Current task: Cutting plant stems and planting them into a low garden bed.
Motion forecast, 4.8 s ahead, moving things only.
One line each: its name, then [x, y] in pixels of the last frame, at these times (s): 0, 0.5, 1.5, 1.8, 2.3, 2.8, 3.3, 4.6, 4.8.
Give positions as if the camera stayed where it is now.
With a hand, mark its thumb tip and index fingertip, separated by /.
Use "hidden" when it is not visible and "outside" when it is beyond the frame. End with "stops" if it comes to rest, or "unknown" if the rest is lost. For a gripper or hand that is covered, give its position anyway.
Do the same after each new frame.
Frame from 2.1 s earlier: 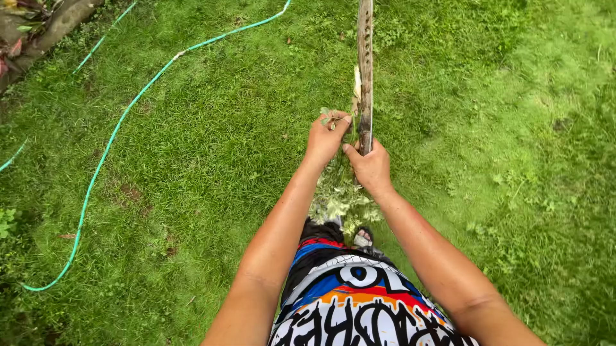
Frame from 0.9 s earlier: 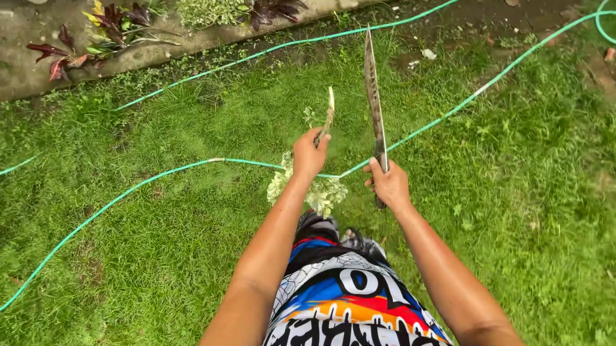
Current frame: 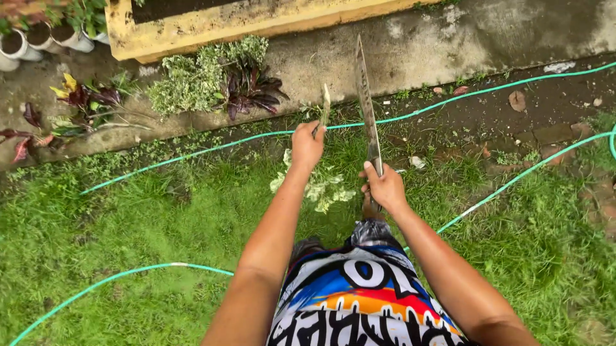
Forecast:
machete with dark handle: [370, 120] [359, 42] [324, 85] [320, 83] [322, 85] [320, 85] [318, 85] [323, 94] [320, 90]
woody stem cutting with variegated leaves: [316, 144] [326, 79] [309, 100] [307, 100] [307, 103] [307, 102] [306, 103] [307, 110] [306, 105]
left hand: [323, 132]/[318, 126] [328, 64]/[323, 61] [310, 89]/[310, 89] [309, 96]/[310, 92] stops
right hand: [366, 166]/[365, 176] [365, 74]/[368, 88] [332, 98]/[336, 104] [330, 98]/[334, 104] [330, 99]/[335, 105] [330, 99]/[335, 105] [329, 101]/[334, 105] [333, 109]/[337, 114] [331, 107]/[336, 112]

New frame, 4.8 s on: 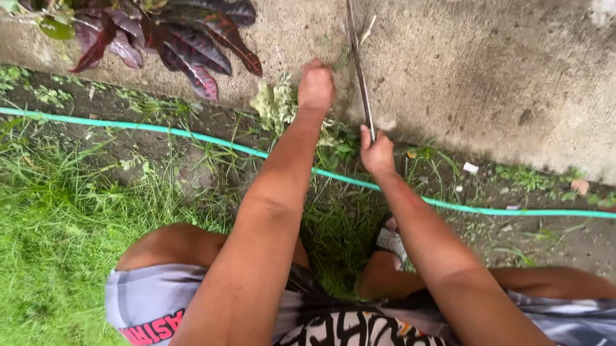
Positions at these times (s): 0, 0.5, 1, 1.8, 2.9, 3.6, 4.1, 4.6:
machete with dark handle: [359, 72] [367, 79] [377, 73] [390, 74] [411, 104] stops
woody stem cutting with variegated leaves: [310, 91] [314, 87] [316, 86] [325, 77] outside outside outside outside
variegated leafy sprig: hidden hidden hidden hidden hidden outside outside [393, 34]
left hand: [324, 80]/[331, 69] [330, 81]/[329, 68] [333, 74]/[331, 72] [339, 63]/[339, 54] [413, 24]/outside [428, 26]/outside outside [391, 13]/outside
right hand: [363, 127]/[369, 139] [371, 124]/[373, 142] [375, 122]/[376, 137] [389, 125]/[392, 143] [415, 46]/[418, 37] [436, 41]/[437, 34] [420, 61]/[427, 42] [411, 27]/[428, 0]

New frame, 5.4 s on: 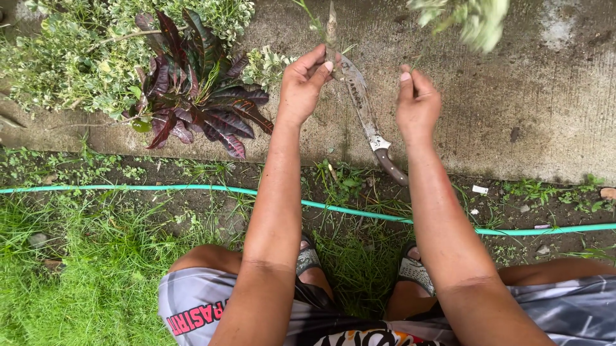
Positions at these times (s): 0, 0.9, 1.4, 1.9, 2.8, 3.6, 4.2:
machete with dark handle: [369, 125] [369, 125] [369, 125] [369, 125] [369, 125] [364, 132] [388, 115]
woody stem cutting with variegated leaves: [331, 37] [376, 53] [387, 55] [400, 66] [397, 57] [390, 43] [417, 9]
variegated leafy sprig: [462, 21] [269, 70] stops
left hand: [329, 65]/[329, 44] [378, 81]/[371, 63] [383, 79]/[379, 57] [394, 82]/[388, 72] [397, 76]/[392, 63] [396, 67]/[391, 55] [421, 37]/[414, 21]
right hand: [397, 78]/[396, 70] [384, 72]/[392, 54] [391, 70]/[398, 54] [394, 82]/[402, 67] [407, 54]/[411, 37] [371, 161]/[384, 146] [388, 135]/[386, 130]

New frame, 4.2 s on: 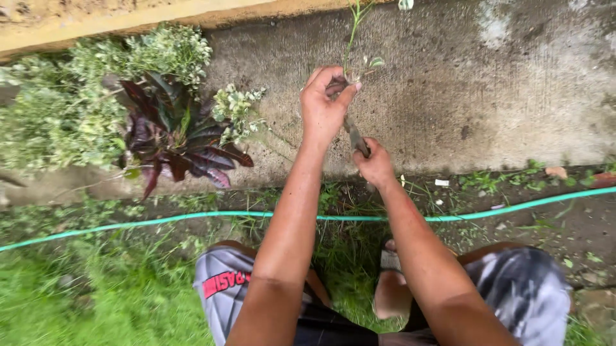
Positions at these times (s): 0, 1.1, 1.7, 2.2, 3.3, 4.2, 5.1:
machete with dark handle: [352, 133] [465, 19] outside outside outside outside outside
woody stem cutting with variegated leaves: [350, 65] outside outside outside outside outside outside
left hand: [358, 88]/[349, 76] outside outside outside outside outside outside
right hand: [353, 155]/[351, 149] [499, 83]/[506, 90] outside outside outside outside outside

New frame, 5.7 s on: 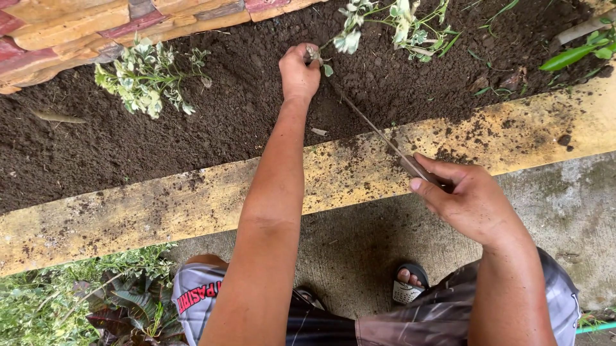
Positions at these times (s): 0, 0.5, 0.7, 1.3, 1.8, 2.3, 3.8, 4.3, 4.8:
machete with dark handle: [377, 132] [380, 135] [381, 141] [371, 140] [376, 146] [373, 139] [397, 136] [392, 150] [361, 155]
woody stem cutting with variegated leaves: [327, 46] [333, 45] [336, 44] [343, 53] [358, 48] [298, 39] stops
left hand: [316, 59]/[318, 48] [320, 69]/[313, 46] [315, 55]/[315, 50] [313, 57]/[312, 50] [336, 81]/[340, 51] [316, 44]/[310, 40] [309, 45]/[302, 50] [297, 46]/[297, 43] [292, 49]/[292, 48]
right hand: [412, 187]/[409, 160] [409, 184]/[406, 159] [405, 188]/[404, 161] [399, 190]/[398, 163] [396, 192]/[395, 165] [393, 190]/[396, 163] [440, 207]/[441, 167] [436, 216]/[436, 177] [394, 206]/[393, 175]

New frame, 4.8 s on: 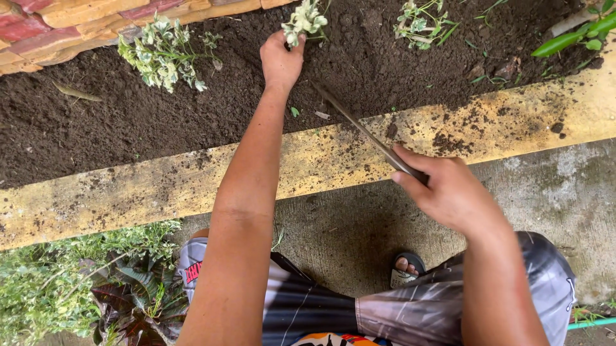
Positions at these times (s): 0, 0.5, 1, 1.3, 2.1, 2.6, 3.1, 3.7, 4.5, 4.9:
machete with dark handle: [364, 132] [343, 126] [391, 123] [410, 92] [377, 104] [378, 108] [394, 118] [336, 118] [298, 136] [285, 161]
woody stem cutting with variegated leaves: [303, 29] [303, 34] [302, 35] [308, 33] [313, 39] [314, 38] [319, 43] stops
left hand: [300, 38]/[300, 37] [299, 45]/[296, 44] [294, 54]/[295, 50] [293, 54]/[294, 45] [295, 52]/[295, 48] [297, 49]/[296, 45] [304, 92]/[294, 80] [340, 189]/[335, 181] [333, 196]/[326, 190] [345, 228]/[328, 212]
right hand: [394, 180]/[393, 152] [359, 169]/[357, 149] [436, 183]/[427, 157] [413, 141]/[418, 123] [388, 160]/[390, 141] [397, 160]/[394, 142] [423, 176]/[416, 155] [400, 175]/[383, 152] [370, 180]/[357, 154] [344, 189]/[339, 176]

